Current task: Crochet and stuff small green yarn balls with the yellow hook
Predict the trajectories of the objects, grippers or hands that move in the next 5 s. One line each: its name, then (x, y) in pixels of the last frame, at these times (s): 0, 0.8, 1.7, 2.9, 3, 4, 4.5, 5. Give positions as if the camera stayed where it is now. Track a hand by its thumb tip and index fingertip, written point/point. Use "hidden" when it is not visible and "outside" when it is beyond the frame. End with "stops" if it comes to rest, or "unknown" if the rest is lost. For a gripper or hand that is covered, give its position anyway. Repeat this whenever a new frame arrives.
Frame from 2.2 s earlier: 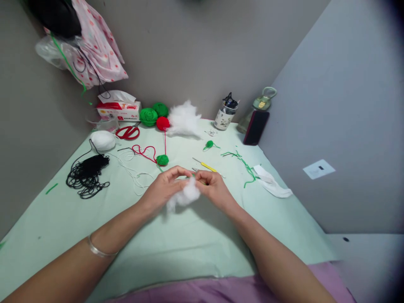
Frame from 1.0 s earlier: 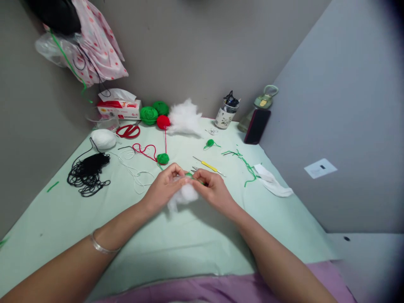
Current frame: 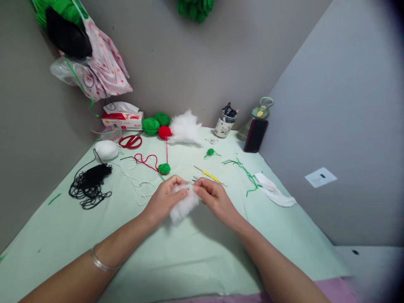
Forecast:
left hand: (192, 189)/(185, 189) (193, 189)/(192, 181) (191, 189)/(184, 186) (193, 190)/(184, 188) (191, 191)/(182, 187) (191, 186)/(184, 188) (187, 190)/(179, 187) (186, 184)/(179, 187)
right hand: (193, 189)/(197, 197) (194, 189)/(200, 196) (193, 193)/(199, 199) (191, 192)/(196, 201) (189, 195)/(194, 203) (193, 192)/(199, 200) (185, 197)/(192, 206) (194, 189)/(197, 187)

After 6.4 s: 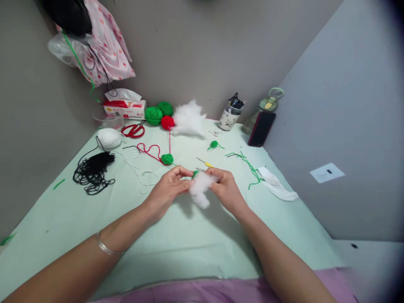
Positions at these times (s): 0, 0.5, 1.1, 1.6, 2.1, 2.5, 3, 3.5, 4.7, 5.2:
small tuft of white stuffing: (201, 189) (187, 191) (187, 192) (188, 193) (190, 189) (187, 193) (192, 189) stops
left hand: (198, 180)/(191, 177) (191, 179)/(181, 176) (195, 178)/(186, 176) (192, 177)/(185, 174) (195, 178)/(188, 176) (197, 179)/(187, 177) (193, 174)/(192, 175) (193, 181)/(186, 176) (197, 180)/(188, 177) (196, 178)/(188, 179)
right hand: (205, 184)/(204, 185) (191, 190)/(194, 195) (193, 184)/(197, 192) (202, 179)/(208, 188) (193, 181)/(202, 192) (195, 189)/(201, 196) (198, 178)/(208, 188) (194, 186)/(200, 194) (197, 180)/(202, 190) (196, 183)/(202, 190)

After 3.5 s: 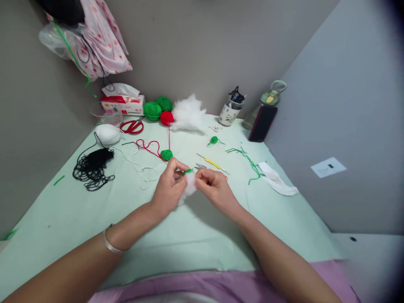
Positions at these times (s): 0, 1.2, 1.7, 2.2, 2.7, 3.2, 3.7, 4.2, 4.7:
small tuft of white stuffing: (189, 185) (189, 189) (190, 187) (183, 193) (193, 187) (188, 190) (186, 189) (191, 183) (188, 190)
left hand: (193, 177)/(185, 172) (196, 175)/(187, 173) (196, 173)/(187, 174) (191, 177)/(184, 173) (195, 173)/(189, 169) (194, 176)/(189, 172) (196, 175)/(189, 171) (192, 168)/(192, 171) (194, 175)/(185, 173)
right hand: (193, 181)/(199, 189) (196, 176)/(202, 185) (196, 179)/(202, 185) (191, 182)/(196, 191) (198, 174)/(202, 183) (192, 180)/(200, 188) (194, 180)/(199, 188) (198, 176)/(204, 185) (193, 182)/(197, 190)

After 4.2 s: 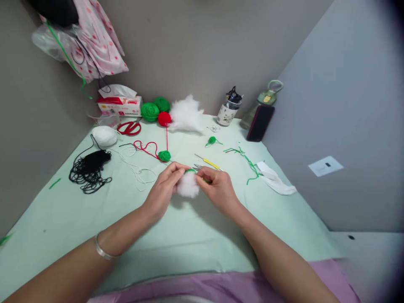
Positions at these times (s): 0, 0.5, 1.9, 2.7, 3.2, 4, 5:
right hand: (196, 177)/(202, 186) (190, 184)/(195, 192) (192, 182)/(194, 187) (198, 181)/(196, 185) (192, 174)/(197, 184) (192, 178)/(200, 187) (191, 178)/(197, 187)

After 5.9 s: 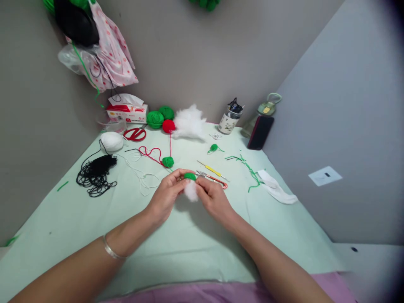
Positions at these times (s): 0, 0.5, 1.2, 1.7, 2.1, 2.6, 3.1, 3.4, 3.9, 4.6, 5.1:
left hand: (194, 178)/(194, 176) (196, 180)/(196, 176) (197, 181)/(195, 177) (192, 179)/(189, 183) (201, 183)/(195, 180) (190, 182)/(188, 184) (196, 180)/(190, 181) (191, 180)/(190, 179) (189, 180)/(191, 181) (195, 184)/(197, 185) (197, 182)/(200, 185)
right hand: (191, 185)/(199, 195) (196, 182)/(207, 193) (195, 183)/(205, 193) (194, 192)/(192, 201) (197, 181)/(205, 192) (192, 190)/(197, 199) (196, 186)/(197, 197) (192, 189)/(192, 197) (194, 185)/(194, 184) (195, 186)/(199, 195) (197, 183)/(203, 192)

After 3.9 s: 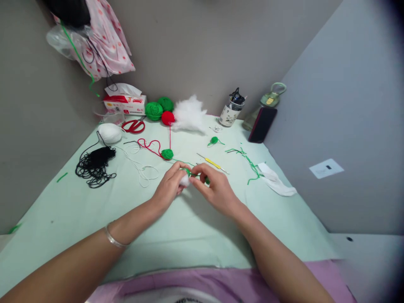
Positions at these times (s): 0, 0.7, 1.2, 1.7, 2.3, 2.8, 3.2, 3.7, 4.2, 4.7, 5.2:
small green crocheted piece: (187, 173) (190, 172) (193, 174) (189, 172) (190, 173) (190, 170) (189, 170) (186, 169) (192, 164) (186, 169) (182, 165)
small tuft of white stuffing: (184, 179) (190, 181) (191, 178) (186, 176) (187, 177) (192, 177) (190, 179) (188, 177) (193, 172) (187, 177) (181, 172)
left hand: (188, 172)/(191, 173) (194, 175)/(196, 177) (197, 173)/(200, 176) (192, 174)/(193, 177) (192, 174)/(195, 177) (196, 174)/(199, 171) (194, 174)/(196, 172) (190, 172)/(191, 168) (195, 167)/(199, 167) (193, 170)/(193, 166) (186, 167)/(189, 160)
right hand: (194, 177)/(193, 175) (194, 177)/(198, 186) (196, 174)/(202, 183) (192, 182)/(194, 187) (191, 177)/(195, 187) (194, 171)/(201, 182) (191, 175)/(196, 185) (189, 172)/(194, 185) (194, 167)/(199, 181) (189, 176)/(191, 184) (213, 163)/(208, 158)

